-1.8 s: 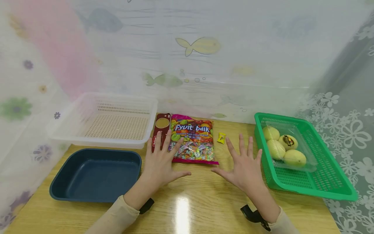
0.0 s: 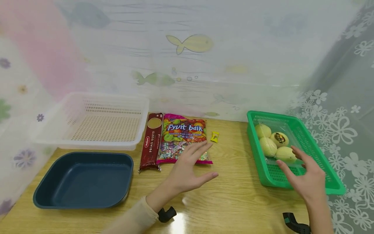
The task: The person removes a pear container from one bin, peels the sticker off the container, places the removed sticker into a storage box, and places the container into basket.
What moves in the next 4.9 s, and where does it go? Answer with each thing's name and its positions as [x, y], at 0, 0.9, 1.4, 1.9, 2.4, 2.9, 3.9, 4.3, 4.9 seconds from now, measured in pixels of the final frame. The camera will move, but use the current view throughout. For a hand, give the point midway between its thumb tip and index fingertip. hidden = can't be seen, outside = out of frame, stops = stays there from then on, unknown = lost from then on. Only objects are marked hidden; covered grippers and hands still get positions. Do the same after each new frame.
left hand: [214, 158] [239, 165] [247, 168] [255, 172] [260, 174] [263, 166] [267, 162] stops
right hand: [283, 153] [296, 149] [300, 149] stops

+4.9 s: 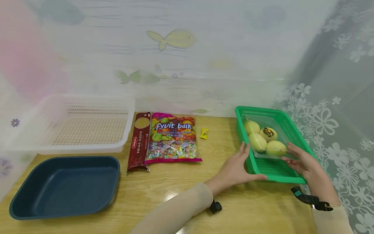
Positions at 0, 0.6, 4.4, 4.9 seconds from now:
clear plastic container of pears: [267, 138] [268, 138] [276, 147] [283, 145]
left hand: [256, 158] [256, 158] [245, 127] [252, 125]
right hand: [286, 144] [289, 144] [311, 143] [320, 140]

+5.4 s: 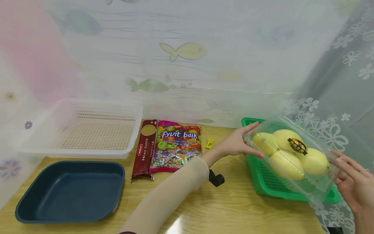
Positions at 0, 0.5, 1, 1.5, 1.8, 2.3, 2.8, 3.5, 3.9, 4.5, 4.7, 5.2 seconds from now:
clear plastic container of pears: [293, 158] [290, 155] [288, 158] [286, 153] [285, 152] [281, 150] [280, 153] [271, 155] [258, 157] [228, 162] [218, 165] [196, 173]
left hand: [260, 137] [257, 135] [256, 140] [254, 137] [252, 137] [252, 137] [252, 141] [242, 144] [230, 148] [200, 159] [190, 164] [168, 177]
right hand: [332, 154] [329, 161] [322, 168] [324, 169] [320, 168] [312, 169] [311, 168] [300, 169] [288, 170] [257, 173] [247, 174] [223, 181]

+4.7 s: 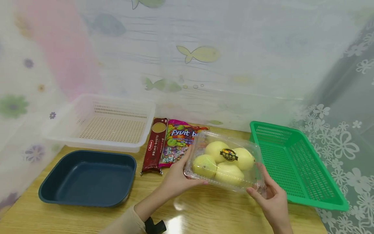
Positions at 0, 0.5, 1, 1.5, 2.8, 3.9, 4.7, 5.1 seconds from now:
clear plastic container of pears: [225, 163] [203, 170] [200, 176] [197, 188] [194, 187] stops
black and gold sticker: [228, 155] [228, 155] [228, 155] [228, 155] [228, 155] [228, 155] [228, 155] [195, 180]
left hand: [198, 161] [177, 172] [173, 180] [170, 191] [172, 180] stops
right hand: [253, 175] [229, 179] [226, 187] [223, 199] [224, 194] [205, 169] [201, 175] [199, 180]

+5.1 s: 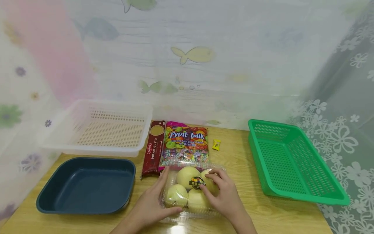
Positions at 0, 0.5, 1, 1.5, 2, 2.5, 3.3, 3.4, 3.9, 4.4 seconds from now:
right hand: [201, 182] [200, 184] [194, 186] [198, 184] [199, 183] [203, 182] stops

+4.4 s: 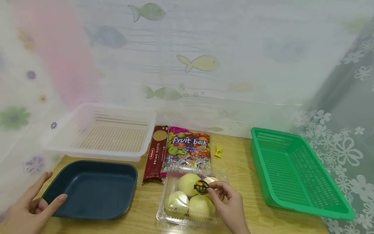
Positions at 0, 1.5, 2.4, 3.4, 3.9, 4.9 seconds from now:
black and gold sticker: [202, 187] [203, 185] [167, 175] [118, 175] [97, 181] [90, 188]
left hand: [54, 180] [59, 194] stops
right hand: [206, 188] [208, 185] [172, 174] [126, 172] [104, 177] [96, 185]

